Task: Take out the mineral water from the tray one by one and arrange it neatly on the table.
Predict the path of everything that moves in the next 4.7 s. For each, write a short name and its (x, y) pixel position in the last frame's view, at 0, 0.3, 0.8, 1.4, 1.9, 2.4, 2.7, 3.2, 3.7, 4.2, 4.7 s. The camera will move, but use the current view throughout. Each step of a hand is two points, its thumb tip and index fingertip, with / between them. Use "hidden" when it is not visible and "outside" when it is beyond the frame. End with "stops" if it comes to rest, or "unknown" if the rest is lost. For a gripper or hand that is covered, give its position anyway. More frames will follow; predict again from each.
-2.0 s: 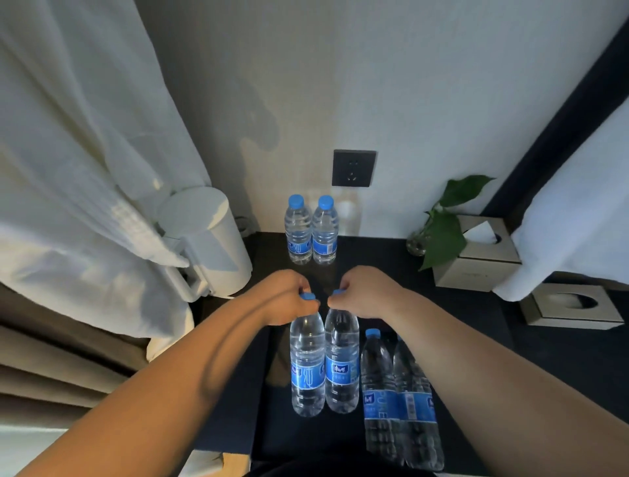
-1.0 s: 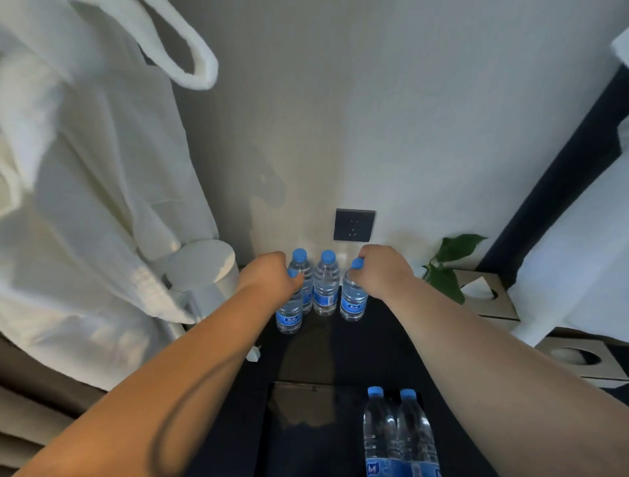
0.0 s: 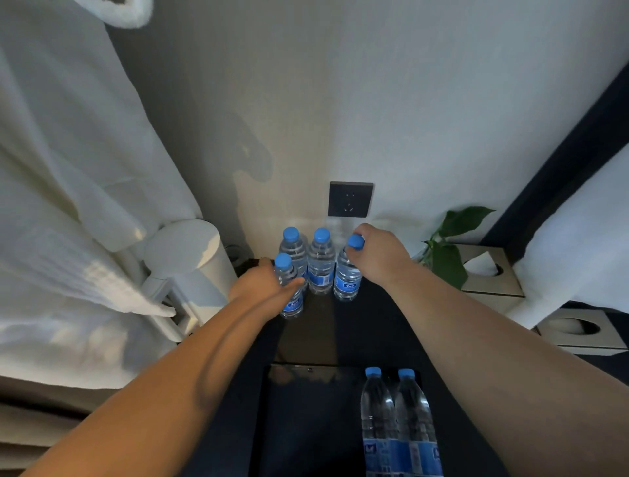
blue-capped water bottle: (378, 433) (378, 433) (378, 433) (378, 453) (350, 413) (326, 346) (320, 313) (320, 308) stops
blue-capped water bottle: (417, 435) (417, 435) (417, 435) (423, 454) (392, 408) (361, 354) (353, 317) (349, 310) stops
left hand: (300, 277)/(273, 273) (306, 321)/(289, 319) (372, 365)/(346, 364) (380, 372)/(361, 379) (355, 341)/(331, 352) (329, 302)/(310, 313) (325, 280)/(309, 291) (330, 282)/(316, 289) (296, 229)/(292, 224) (297, 235)/(290, 235) (293, 233)/(299, 222)
right hand: (351, 247)/(356, 240) (359, 296)/(369, 267) (401, 362)/(415, 366) (384, 375)/(407, 385) (370, 340)/(391, 348) (352, 299)/(369, 303) (351, 281)/(367, 283) (337, 281)/(357, 281) (324, 231)/(335, 224) (320, 232)/(327, 229) (316, 238)/(325, 232)

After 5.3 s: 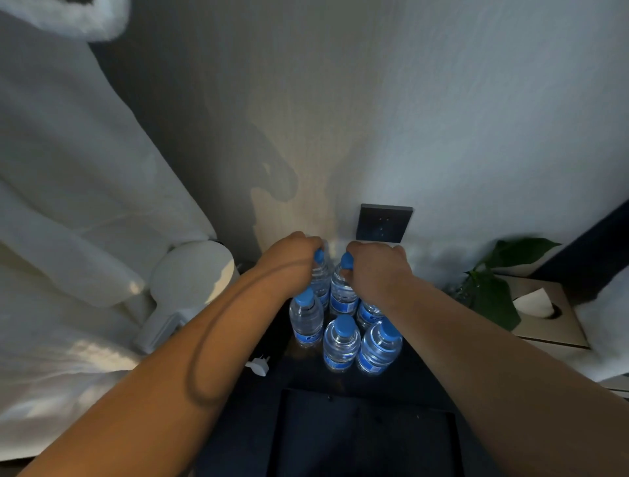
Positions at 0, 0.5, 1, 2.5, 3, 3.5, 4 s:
blue-capped water bottle: (319, 281) (321, 280) (320, 284) (328, 276) (329, 271) (330, 267) (348, 291)
left hand: (305, 266)/(317, 250) (321, 259)/(316, 248) (322, 263)/(314, 252) (323, 257)/(319, 250) (325, 259)/(321, 248) (325, 261)/(320, 252) (337, 267)/(328, 237)
right hand: (345, 265)/(355, 262) (345, 262)/(354, 259) (353, 266)/(347, 251) (350, 260)/(357, 252) (354, 261)/(357, 258) (350, 259)/(356, 254) (359, 270)/(367, 250)

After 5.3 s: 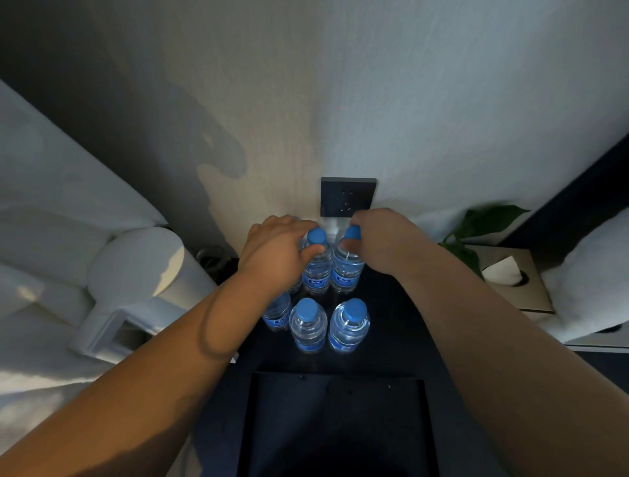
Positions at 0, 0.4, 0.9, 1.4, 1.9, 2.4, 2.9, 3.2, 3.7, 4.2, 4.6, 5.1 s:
blue-capped water bottle: (296, 285) (296, 285) (296, 285) (296, 285) (296, 285) (296, 285) (296, 285) (296, 285) (276, 265) stops
blue-capped water bottle: (309, 326) (309, 326) (309, 326) (309, 326) (309, 326) (309, 326) (312, 313) stops
left hand: (320, 244)/(315, 226) (320, 243)/(315, 224) (319, 243)/(315, 224) (321, 242)/(315, 222) (323, 239)/(313, 220) (277, 287)/(277, 269) (277, 290)/(268, 282) (275, 239)/(275, 209) (282, 243)/(280, 233) (281, 242)/(280, 236) (283, 244)/(279, 235) (278, 260)/(262, 272)
right hand: (345, 240)/(357, 236) (348, 238)/(354, 235) (348, 240)/(351, 236) (351, 238)/(353, 236) (342, 239)/(351, 221) (288, 318)/(304, 302) (308, 304)/(312, 293) (306, 304)/(308, 288) (307, 301)/(313, 288) stops

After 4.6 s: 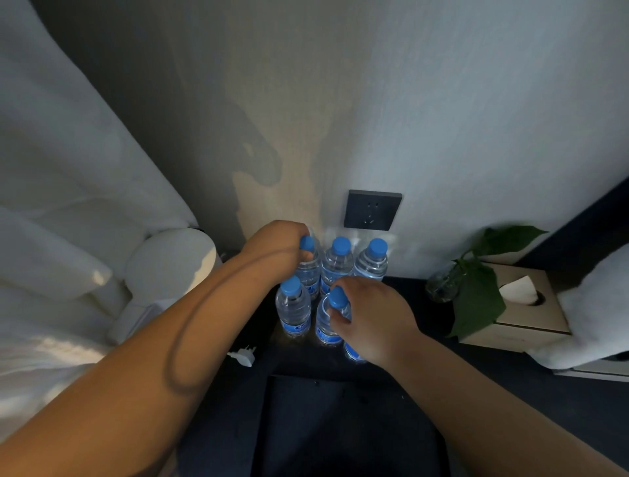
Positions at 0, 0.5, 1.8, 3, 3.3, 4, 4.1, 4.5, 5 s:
blue-capped water bottle: (294, 307) (294, 307) (297, 309) (297, 310) (297, 309) (297, 309) (298, 310) (297, 309) (302, 326)
left hand: (307, 251)/(303, 243) (305, 265)/(288, 277) (300, 285)/(301, 268) (298, 281)/(299, 269) (298, 280)/(299, 270) (296, 279)/(298, 269) (295, 281)/(298, 268) (296, 279)/(299, 266) (325, 288)/(325, 256)
right hand: (331, 305)/(335, 290) (331, 305)/(336, 290) (331, 288)/(336, 268) (334, 286)/(339, 265) (329, 287)/(346, 263) (332, 285)/(339, 263) (333, 286)/(338, 261) (333, 284)/(340, 260) (337, 295)/(352, 270)

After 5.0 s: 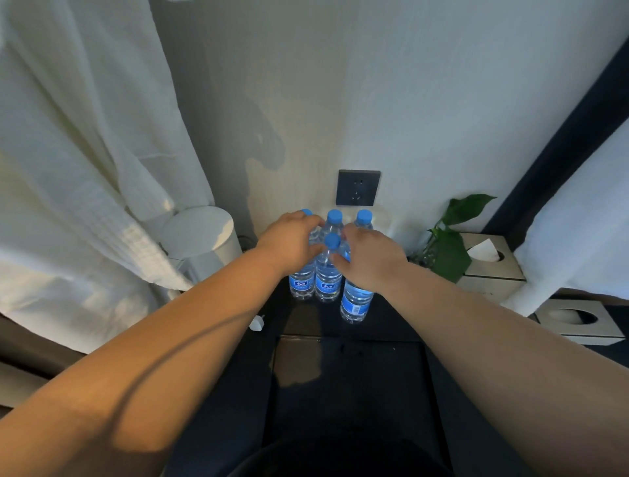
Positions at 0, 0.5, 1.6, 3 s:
blue-capped water bottle: (357, 297) (366, 284) (357, 273) (357, 271)
left hand: (323, 246)/(322, 223) (331, 246)/(333, 234) (332, 243)/(331, 234) (309, 256)/(300, 230)
right hand: (334, 251)/(345, 233) (362, 254)/(374, 248) (359, 246)/(361, 235) (360, 252)/(371, 229)

